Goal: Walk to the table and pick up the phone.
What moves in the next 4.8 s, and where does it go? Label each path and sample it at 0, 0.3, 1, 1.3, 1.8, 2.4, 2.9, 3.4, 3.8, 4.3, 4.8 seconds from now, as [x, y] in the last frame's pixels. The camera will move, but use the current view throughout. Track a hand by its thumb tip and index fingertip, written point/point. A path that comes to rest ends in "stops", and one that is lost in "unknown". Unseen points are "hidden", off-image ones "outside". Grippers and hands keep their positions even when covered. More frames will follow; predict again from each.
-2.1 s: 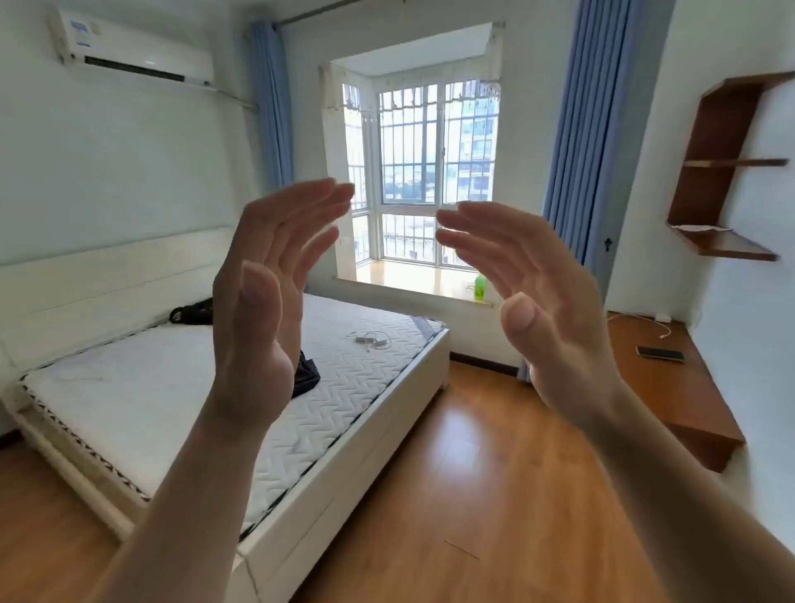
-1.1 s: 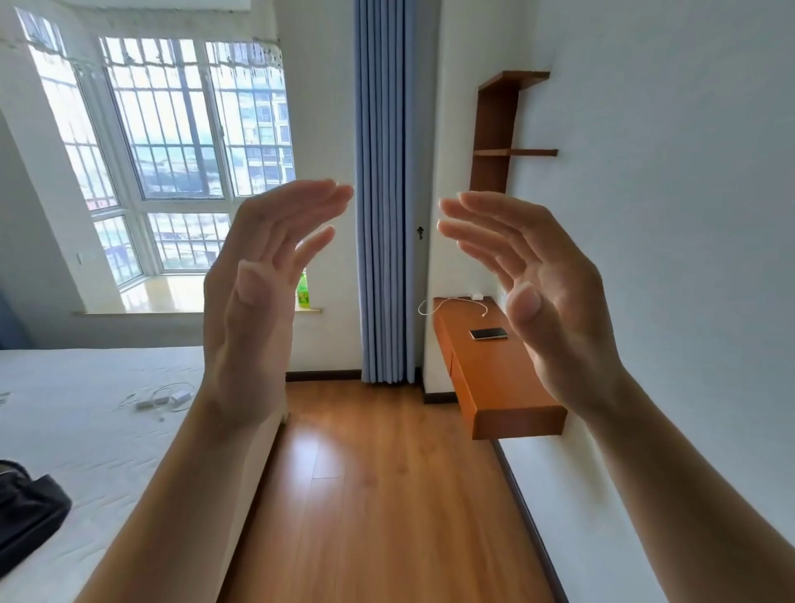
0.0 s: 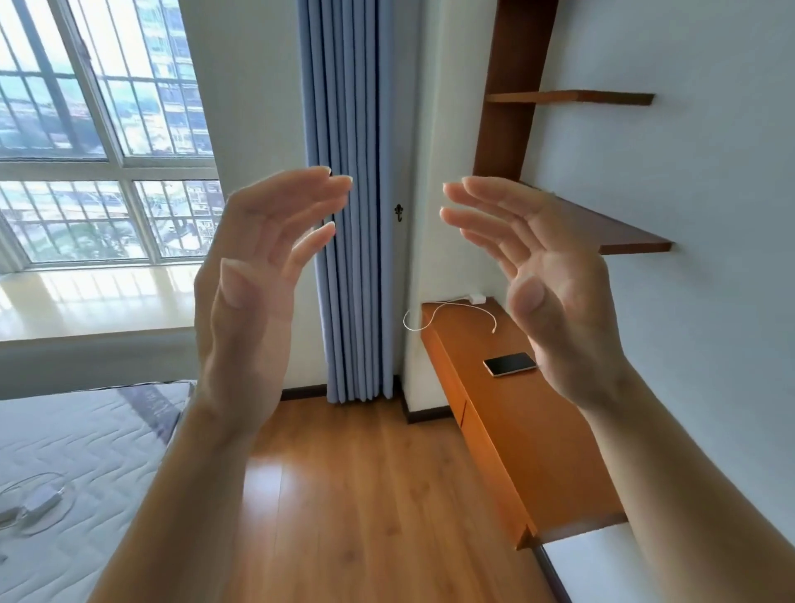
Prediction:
black smartphone: [509, 364] [509, 364] [509, 364] [509, 364] [509, 364] [509, 364] [509, 364] [509, 364] [509, 364] [510, 369] [507, 294]
left hand: [260, 243]/[319, 179] [355, 197]/[381, 179] [456, 160]/[458, 158] [443, 161]/[452, 159] [439, 154]/[457, 154] [481, 206]/[494, 210] [510, 273]/[516, 292] [520, 322]/[517, 337] [513, 344]/[510, 352] [511, 353]/[509, 357] [505, 276]/[513, 282]
right hand: [522, 254]/[469, 181] [474, 227]/[462, 194] [500, 178]/[490, 167] [482, 175]/[479, 166] [468, 165]/[477, 162] [496, 215]/[505, 220] [524, 291]/[532, 299] [525, 336]/[536, 344] [515, 351]/[534, 365] [515, 360]/[520, 367] [519, 284]/[512, 284]

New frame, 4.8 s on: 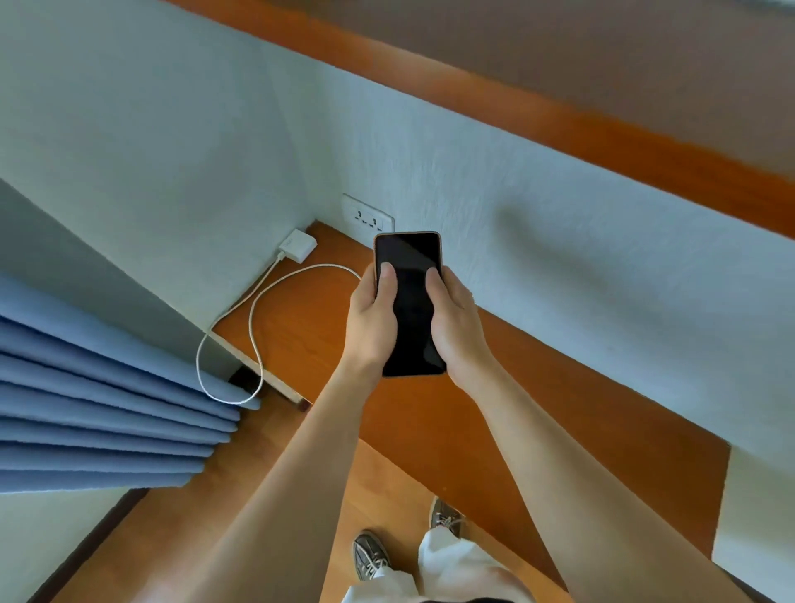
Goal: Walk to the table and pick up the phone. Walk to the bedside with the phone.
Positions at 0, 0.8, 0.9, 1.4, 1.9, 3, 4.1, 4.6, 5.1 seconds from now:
black smartphone: [411, 303] [20, 505] outside hidden hidden hidden hidden hidden hidden
left hand: [386, 263]/[410, 268] outside outside unknown
right hand: [428, 269]/[408, 270] outside outside unknown

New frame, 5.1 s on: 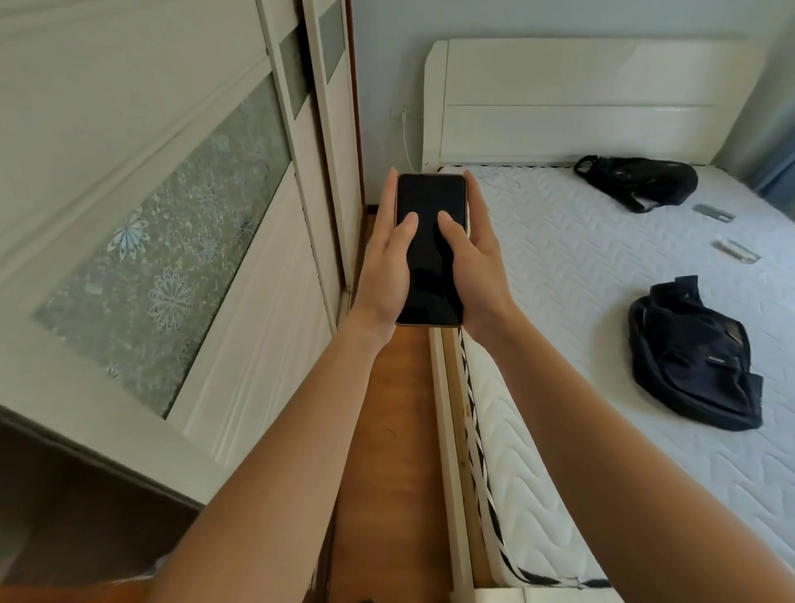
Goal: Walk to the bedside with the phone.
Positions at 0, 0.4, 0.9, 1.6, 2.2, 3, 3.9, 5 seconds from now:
black smartphone: [431, 250] [443, 239] [448, 174] [429, 126] [426, 90] [435, 66] [490, 73] [512, 198]
left hand: [409, 215]/[392, 173] [426, 207]/[414, 175] [438, 149]/[426, 128] [421, 105]/[416, 93] [422, 72]/[416, 62] [432, 53]/[431, 42] [489, 62]/[492, 53] [512, 190]/[523, 189]
right hand: [444, 217]/[467, 174] [454, 211]/[475, 182] [456, 148]/[473, 131] [432, 108]/[447, 93] [429, 79]/[441, 66] [442, 55]/[451, 43] [498, 65]/[510, 56] [516, 197]/[532, 198]

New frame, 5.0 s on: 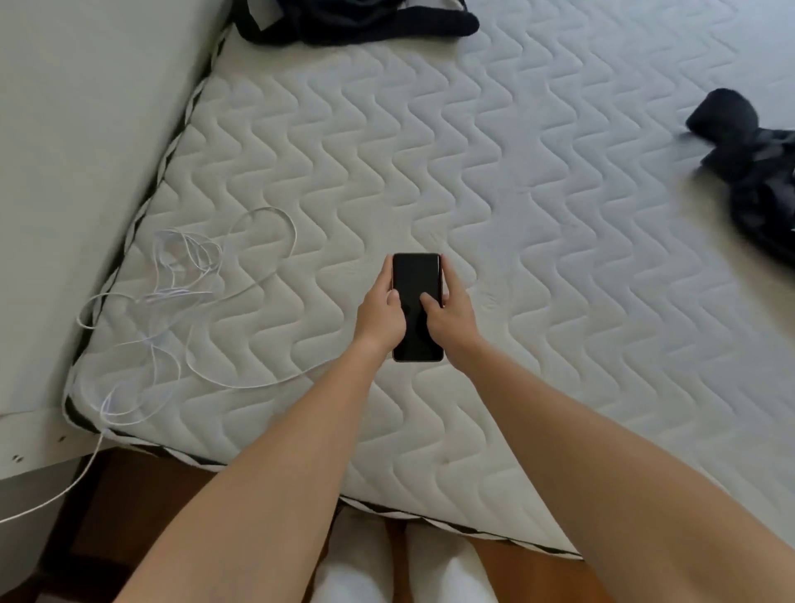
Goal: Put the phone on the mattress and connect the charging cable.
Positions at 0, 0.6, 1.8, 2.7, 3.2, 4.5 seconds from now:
black smartphone: [417, 307] [410, 307] [407, 300] [394, 298] [401, 295] [401, 280]
left hand: [390, 293]/[390, 255] [381, 307]/[377, 283] [391, 364]/[393, 368] [381, 344]/[383, 340] [384, 337]/[391, 337] [395, 316]/[401, 318]
right hand: [425, 297]/[442, 255] [417, 298]/[437, 267] [380, 332]/[433, 321] [411, 312]/[391, 317] [416, 308]/[398, 308] [413, 284]/[377, 293]

